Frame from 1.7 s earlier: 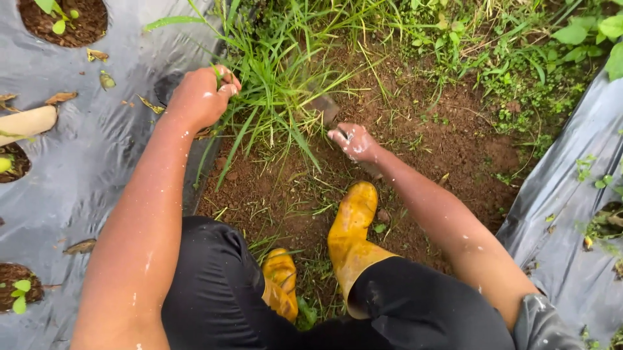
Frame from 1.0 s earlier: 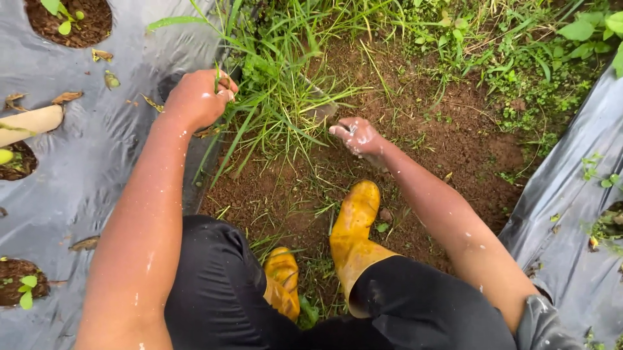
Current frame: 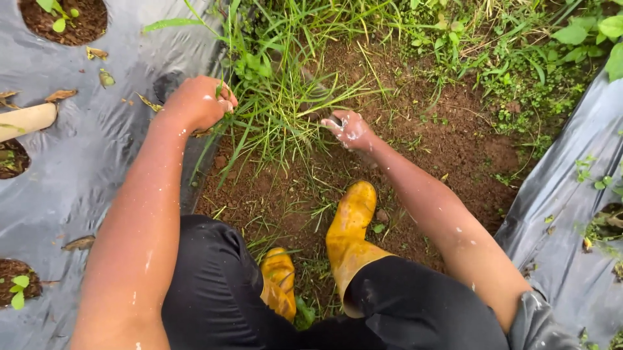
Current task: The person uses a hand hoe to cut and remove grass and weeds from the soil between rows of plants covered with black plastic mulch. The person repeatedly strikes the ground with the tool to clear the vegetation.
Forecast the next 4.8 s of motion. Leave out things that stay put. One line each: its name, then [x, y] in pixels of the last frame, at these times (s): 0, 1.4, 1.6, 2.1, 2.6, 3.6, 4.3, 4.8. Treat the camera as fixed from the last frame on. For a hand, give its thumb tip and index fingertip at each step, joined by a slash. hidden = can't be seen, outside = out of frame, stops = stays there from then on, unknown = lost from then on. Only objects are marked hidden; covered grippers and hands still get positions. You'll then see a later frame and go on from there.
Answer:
cleaver-like hand hoe with wooden handle: [317, 99] [312, 100] [308, 104] [295, 126] [293, 136] [294, 99] [302, 98] [283, 126]
bunch of long green grass and weeds: [265, 95] [262, 107] [264, 111] [262, 119] [256, 129] [261, 133] [266, 142] [262, 154]
left hand: [230, 106]/[227, 104] [230, 118]/[227, 114] [232, 121]/[228, 116] [230, 125]/[225, 122] [224, 148]/[214, 146] [219, 130]/[216, 137] [223, 137]/[218, 139] [215, 151]/[216, 149]
right hand: [325, 122]/[333, 130] [316, 131]/[319, 133] [318, 131]/[321, 133] [322, 142]/[321, 139] [324, 153]/[319, 148] [317, 136]/[319, 136] [316, 143]/[318, 142] [315, 155]/[311, 149]

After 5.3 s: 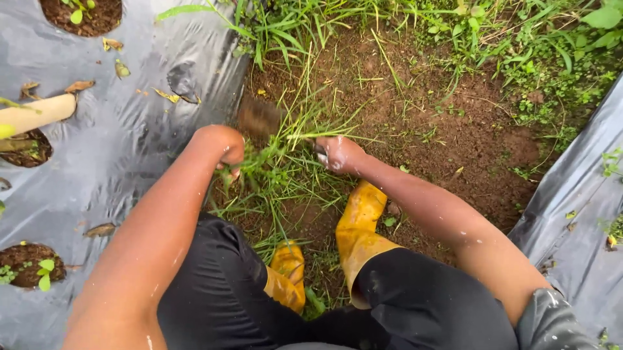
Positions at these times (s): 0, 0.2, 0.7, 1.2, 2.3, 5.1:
cleaver-like hand hoe with wooden handle: [287, 130] [296, 173] [325, 108] [338, 103] [399, 82] [452, 117]
bunch of long green grass and weeds: [268, 169] [260, 194] [286, 188] stops
left hand: [234, 172]/[229, 173] [233, 173]/[217, 167] [238, 124]/[215, 124] [238, 119]/[216, 120] [230, 89]/[227, 86] unknown
right hand: [322, 162]/[319, 158] [332, 178]/[329, 175] [351, 139]/[353, 140] [353, 137]/[356, 138] [394, 109]/[397, 115] [440, 137]/[437, 141]

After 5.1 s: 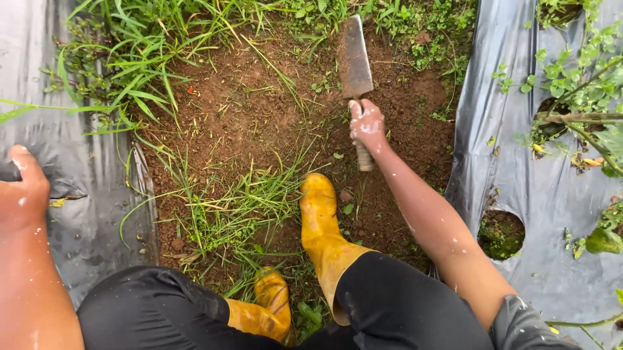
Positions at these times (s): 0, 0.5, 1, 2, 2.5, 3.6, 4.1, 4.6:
cleaver-like hand hoe with wooden handle: [357, 86] [352, 75] [341, 90] [335, 62] [346, 47] [332, 47] [316, 46] [317, 43]
right hand: [355, 109]/[354, 114] [348, 98]/[342, 106] [344, 106]/[348, 117] [334, 75]/[336, 86] [343, 64]/[339, 72] [330, 65]/[330, 75] [316, 67]/[315, 78] [315, 60]/[312, 71]

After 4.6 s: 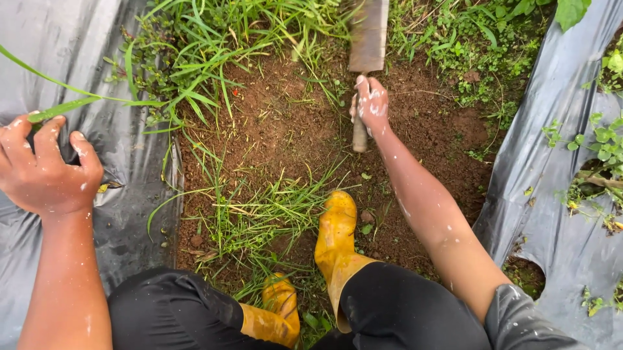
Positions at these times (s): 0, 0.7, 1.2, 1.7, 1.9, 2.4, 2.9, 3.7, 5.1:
cleaver-like hand hoe with wooden handle: [366, 63] [345, 66] [338, 67] [314, 137] [358, 82] [365, 92] [392, 85] [397, 92] [314, 63]
right hand: [361, 80]/[356, 90] [341, 80]/[336, 92] [340, 82]/[336, 94] [332, 150]/[335, 142] [362, 106]/[362, 116] [369, 111]/[366, 124] [385, 97]/[384, 110] [389, 117]/[389, 120] [315, 77]/[315, 91]

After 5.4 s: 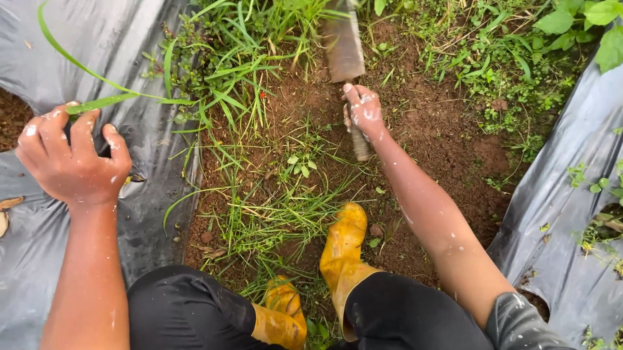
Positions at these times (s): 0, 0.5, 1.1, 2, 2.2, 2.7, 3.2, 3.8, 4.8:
cleaver-like hand hoe with wooden handle: [347, 72] [332, 78] [331, 72] [342, 61] [321, 62] [325, 59] [314, 62] [304, 73] [321, 79]
right hand: [346, 87]/[344, 101] [330, 96]/[332, 108] [335, 83]/[332, 96] [338, 73]/[336, 90] [323, 83]/[327, 79] [321, 70]/[321, 85] [321, 79]/[327, 94] [314, 93]/[324, 103] [323, 98]/[329, 111]

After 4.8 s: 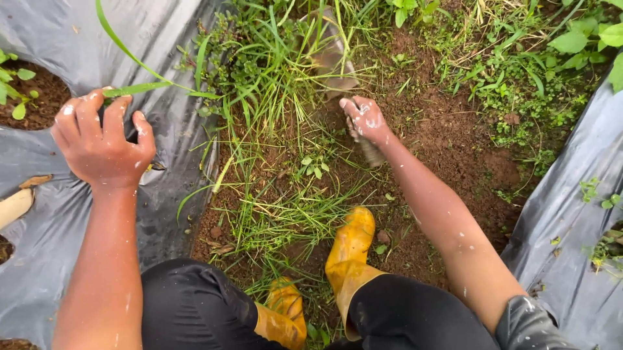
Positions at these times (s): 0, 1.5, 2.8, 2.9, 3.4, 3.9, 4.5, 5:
cleaver-like hand hoe with wooden handle: [341, 84] [319, 79] [313, 79] [320, 71] [321, 72] [308, 81] [301, 90] [333, 65]
right hand: [342, 102]/[347, 114] [335, 114]/[334, 114] [326, 118]/[325, 118] [339, 105]/[337, 101] [329, 103]/[327, 103] [333, 114]/[330, 111] [328, 120]/[323, 106] [330, 95]/[333, 96]

